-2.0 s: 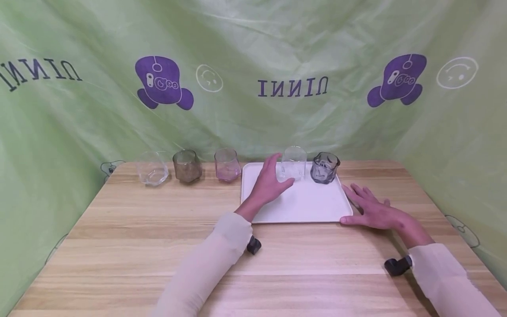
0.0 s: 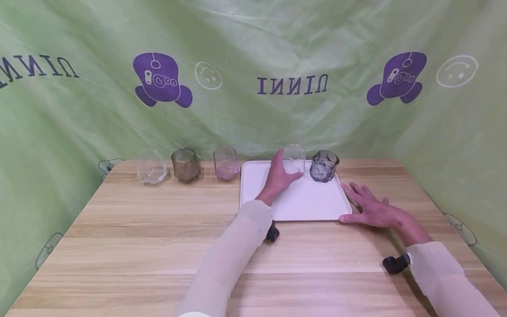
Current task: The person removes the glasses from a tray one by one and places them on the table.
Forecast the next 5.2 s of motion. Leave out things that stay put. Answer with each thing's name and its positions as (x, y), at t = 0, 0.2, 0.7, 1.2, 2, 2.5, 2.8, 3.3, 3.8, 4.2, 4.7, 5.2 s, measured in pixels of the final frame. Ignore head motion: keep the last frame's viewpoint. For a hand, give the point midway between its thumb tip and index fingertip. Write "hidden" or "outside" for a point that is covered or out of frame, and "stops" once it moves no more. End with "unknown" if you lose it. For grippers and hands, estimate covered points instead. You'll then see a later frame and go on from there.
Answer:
clear glass tumbler: (294, 162) (294, 162) (294, 162) (293, 162) (292, 165) (285, 170) (280, 174) (263, 179) (234, 177) (214, 180) (191, 183) (172, 184)
left hand: (292, 161) (292, 160) (291, 161) (291, 161) (291, 164) (284, 170) (280, 175) (264, 179) (236, 179) (213, 181) (191, 183) (170, 181)

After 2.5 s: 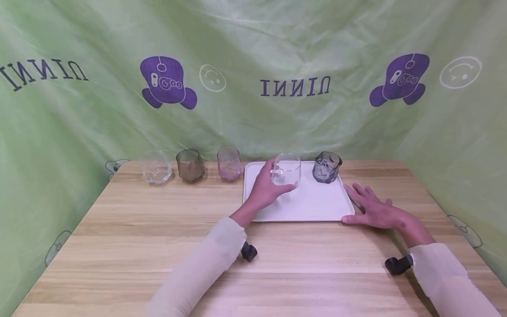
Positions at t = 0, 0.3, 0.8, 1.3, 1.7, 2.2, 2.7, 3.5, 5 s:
clear glass tumbler: (288, 171) (283, 174) (266, 179) (237, 177) (218, 180) (195, 183) (177, 184) (163, 185) (162, 186)
left hand: (287, 171) (283, 175) (268, 179) (240, 179) (217, 181) (196, 182) (175, 181) (159, 182) (159, 185)

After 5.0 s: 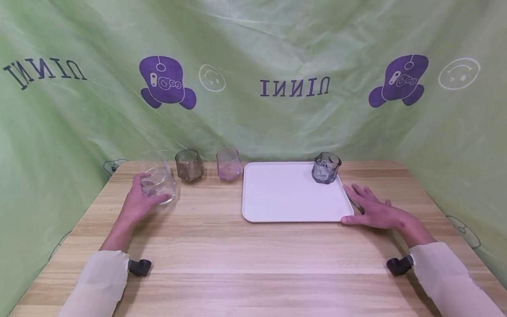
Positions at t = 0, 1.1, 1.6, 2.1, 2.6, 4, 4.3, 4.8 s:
left hand: (157, 185) (150, 175) (166, 170) (200, 168) (236, 172) (317, 172) (319, 170) (326, 170)

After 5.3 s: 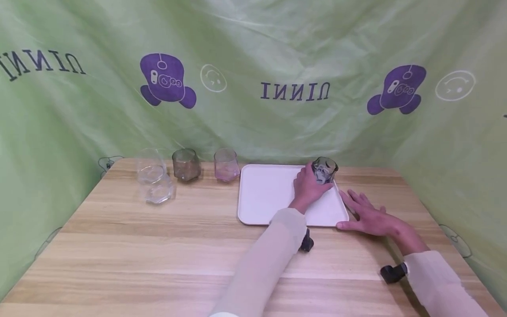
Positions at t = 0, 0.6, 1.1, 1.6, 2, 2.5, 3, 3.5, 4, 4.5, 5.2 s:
dark gray textured glass: (323, 172) (323, 171) (320, 170) (310, 172) (295, 174) (284, 177) (258, 179) (230, 184) (214, 185) (198, 186) (199, 188)
left hand: (324, 173) (323, 174) (321, 173) (310, 174) (297, 176) (283, 179) (258, 182) (229, 185) unknown

